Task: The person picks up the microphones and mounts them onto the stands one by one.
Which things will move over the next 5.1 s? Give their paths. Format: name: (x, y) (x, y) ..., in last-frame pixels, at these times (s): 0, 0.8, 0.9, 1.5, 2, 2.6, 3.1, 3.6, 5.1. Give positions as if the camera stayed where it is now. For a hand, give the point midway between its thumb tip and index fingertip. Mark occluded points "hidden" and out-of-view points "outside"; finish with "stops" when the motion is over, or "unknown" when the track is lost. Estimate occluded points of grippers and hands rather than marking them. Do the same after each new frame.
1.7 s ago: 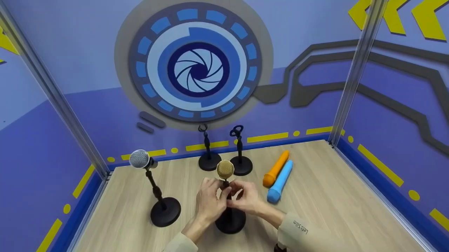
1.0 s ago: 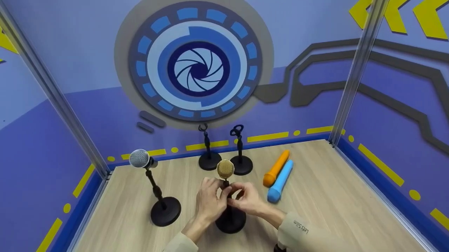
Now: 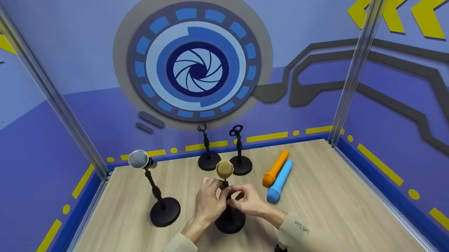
gold microphone: (224, 169) (224, 169) (224, 169) (224, 169) (224, 169) (224, 169) (224, 169) (224, 170) (196, 158)
black microphone stand: (229, 208) (229, 208) (228, 208) (228, 208) (228, 208) (228, 207) (227, 204) (228, 204) (203, 193)
left hand: (230, 189) (230, 189) (230, 189) (230, 189) (230, 189) (228, 197) (227, 212) (228, 213) (205, 199)
right hand: (228, 200) (227, 199) (226, 199) (229, 200) (228, 200) (233, 202) (235, 213) (234, 215) (211, 201)

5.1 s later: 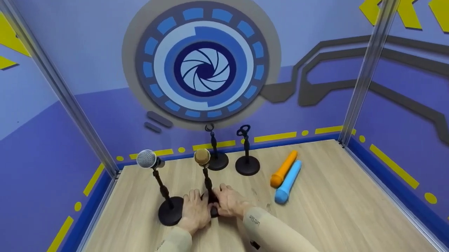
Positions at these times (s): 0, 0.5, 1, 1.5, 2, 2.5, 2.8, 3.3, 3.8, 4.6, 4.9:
gold microphone: (203, 157) (193, 154) (188, 154) stops
black microphone stand: (210, 193) (202, 190) (198, 188) (198, 186) stops
left hand: (212, 199) (204, 197) (200, 197) (204, 202) (228, 184) (228, 170) (224, 161) (216, 153) (215, 142) (216, 147) (217, 149)
right hand: (218, 201) (209, 197) (206, 198) (215, 198) (243, 186) (277, 182) (288, 185) (287, 191) (286, 189) (288, 189) (287, 185)

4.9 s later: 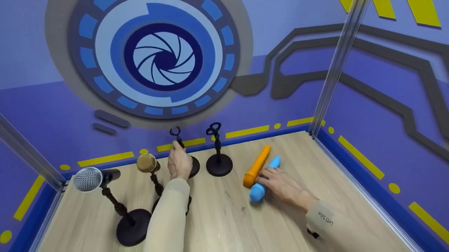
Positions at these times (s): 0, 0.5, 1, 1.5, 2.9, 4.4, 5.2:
black microphone stand: (183, 152) (187, 160) (191, 172) (197, 183) (208, 211) stops
blue microphone: (265, 180) (262, 177) (248, 177) (239, 177) (217, 175) (203, 177) (204, 180)
left hand: (184, 150) (189, 155) (192, 164) (199, 176) (210, 210) stops
right hand: (262, 185) (259, 182) (246, 181) (236, 179) (214, 178) (201, 186) (201, 189)

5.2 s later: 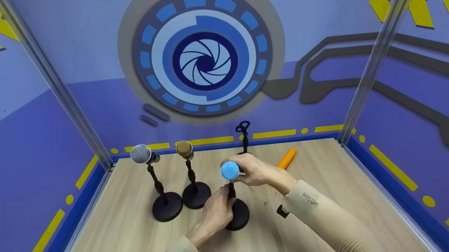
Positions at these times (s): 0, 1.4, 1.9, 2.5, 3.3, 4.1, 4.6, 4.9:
right hand: (229, 176) (231, 178) (239, 179) (241, 195) (238, 213) stops

